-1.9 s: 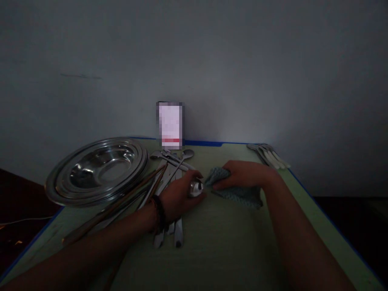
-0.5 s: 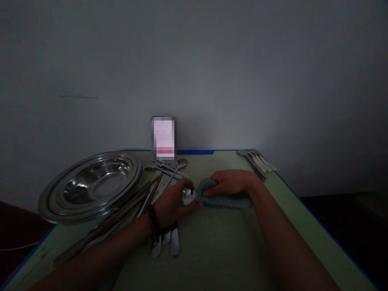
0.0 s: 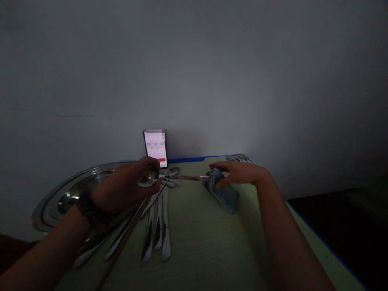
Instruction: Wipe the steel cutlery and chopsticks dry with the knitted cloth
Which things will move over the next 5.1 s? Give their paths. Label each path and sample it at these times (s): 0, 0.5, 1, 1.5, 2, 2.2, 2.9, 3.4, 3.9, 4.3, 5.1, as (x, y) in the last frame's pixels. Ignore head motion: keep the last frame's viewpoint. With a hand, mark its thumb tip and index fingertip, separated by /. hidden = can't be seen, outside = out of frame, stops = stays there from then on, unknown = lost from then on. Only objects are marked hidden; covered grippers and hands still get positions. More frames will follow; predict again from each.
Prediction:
long steel spoon: (176, 178) (211, 161) (239, 163) (238, 163) (237, 164) (236, 164) (230, 171) (228, 171) (229, 170) (229, 170) (241, 167)
left hand: (160, 181)/(157, 170) (200, 163)/(196, 150) (222, 177)/(219, 171) (221, 177)/(219, 174) (221, 177)/(218, 174) (221, 177)/(218, 175) (213, 173)/(212, 160) (212, 173)/(225, 162) (214, 168)/(221, 165) (216, 168)/(223, 167) (233, 157)/(232, 159)
right hand: (216, 188)/(208, 171) (231, 163)/(220, 170) (244, 165)/(242, 166) (243, 167)/(242, 168) (241, 169)/(242, 172) (241, 170)/(243, 172) (238, 178)/(239, 178) (236, 176)/(234, 175) (238, 174)/(236, 174) (238, 174)/(237, 174) (246, 174)/(247, 175)

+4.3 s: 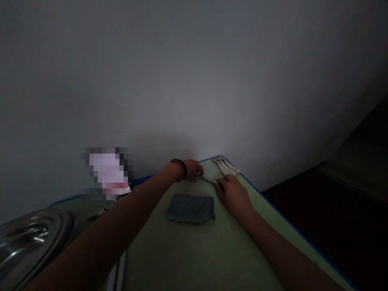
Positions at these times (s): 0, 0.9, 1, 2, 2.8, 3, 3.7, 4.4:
grey-green knitted cloth: (191, 209) (191, 209) (191, 209) (191, 209) (167, 203) (166, 205) (168, 208) (168, 208)
long steel spoon: (208, 181) (220, 173) (220, 173) (218, 171) (217, 181) stops
long steel spoon: (102, 239) (102, 239) (102, 239) (102, 239) (102, 239) (102, 239) (104, 247) (106, 255)
left hand: (194, 181)/(201, 177) (210, 164)/(211, 166) (212, 163)/(210, 167) (205, 165)/(209, 164) (140, 258)/(140, 226) (136, 254)/(140, 228) (134, 247)/(135, 225) (138, 251)/(142, 233)
right hand: (216, 184)/(217, 183) (225, 182)/(227, 182) (226, 183)/(227, 182) (217, 184)/(220, 175) (168, 211)/(171, 198) (168, 213)/(170, 200) (172, 215)/(172, 202) (172, 215)/(172, 202)

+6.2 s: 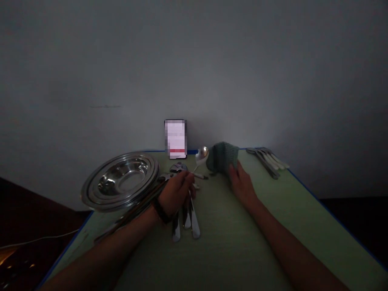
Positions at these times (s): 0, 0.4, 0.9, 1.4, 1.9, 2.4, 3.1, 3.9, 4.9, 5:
grey-green knitted cloth: (222, 158) (202, 180) (224, 169) (237, 158) (204, 153) (241, 159) (214, 182) hidden (230, 171) (229, 171)
long steel spoon: (193, 172) (190, 174) (194, 180) (197, 184) (184, 175) (194, 179) (203, 195) (216, 181) stops
left hand: (196, 177)/(195, 186) (192, 176)/(192, 186) (196, 180)/(198, 186) (198, 187)/(203, 188) (188, 177)/(192, 179) (196, 182)/(201, 185) (204, 200)/(202, 208) (202, 192)/(197, 206) (205, 197)/(198, 210) (204, 197)/(197, 211)
right hand: (229, 168)/(225, 158) (209, 185)/(200, 181) (231, 166)/(225, 166) (242, 163)/(236, 156) (211, 155)/(210, 151) (242, 164)/(234, 162) (213, 182)/(217, 170) unknown

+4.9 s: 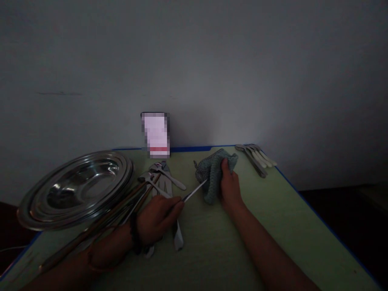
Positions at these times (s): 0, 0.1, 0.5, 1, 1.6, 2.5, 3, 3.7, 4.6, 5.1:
grey-green knitted cloth: (215, 172) (215, 172) (213, 171) (211, 175) (215, 172) (208, 178) (217, 175) (195, 185) (190, 187) (190, 189)
long steel spoon: (199, 188) (199, 188) (199, 188) (199, 188) (201, 187) (197, 189) (202, 189) (195, 186) (193, 182) (194, 180)
left hand: (185, 205)/(177, 220) (184, 205)/(176, 221) (184, 205)/(173, 222) (183, 205)/(175, 221) (186, 206)/(176, 221) (185, 208)/(178, 219) (185, 214)/(178, 226) (185, 209)/(173, 225) (181, 201)/(173, 217) (181, 202)/(168, 217)
right hand: (221, 161)/(213, 169) (221, 161)/(213, 169) (213, 167)/(214, 162) (216, 165)/(211, 168) (219, 164)/(217, 162) (216, 163)/(209, 166) (222, 162)/(215, 166) (203, 171)/(196, 175) (185, 185)/(189, 178) (192, 178)/(188, 182)

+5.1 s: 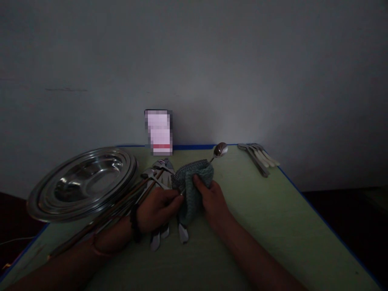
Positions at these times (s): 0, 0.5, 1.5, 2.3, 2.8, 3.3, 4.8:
grey-green knitted cloth: (193, 186) (214, 173) (215, 172) (213, 167) (208, 172) (213, 169) (213, 170)
long steel spoon: (196, 178) (199, 189) (201, 188) (197, 185) stops
left hand: (183, 198)/(170, 213) (183, 212)/(169, 224) (188, 211)/(177, 221) (186, 204)/(189, 207) (186, 206)/(189, 207) (184, 203)/(192, 201) (186, 204)/(193, 208)
right hand: (195, 175)/(190, 179) (219, 162)/(217, 162) (216, 164)/(221, 159) (216, 158)/(213, 159) (205, 163)/(209, 161) (217, 160)/(217, 155) (221, 155)/(213, 159)

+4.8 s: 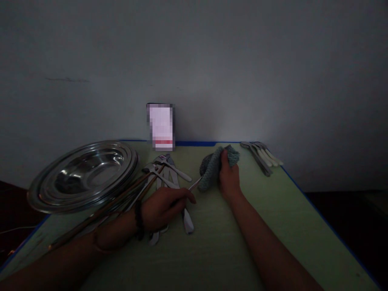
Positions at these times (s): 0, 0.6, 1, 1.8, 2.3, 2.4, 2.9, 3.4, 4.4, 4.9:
right hand: (224, 152)/(215, 156) (214, 159)/(213, 157) (218, 154)/(215, 159) (216, 154)/(212, 156) (214, 156)/(212, 158) (217, 154)/(212, 157) (216, 159)/(213, 159) (212, 161)/(213, 160) unknown

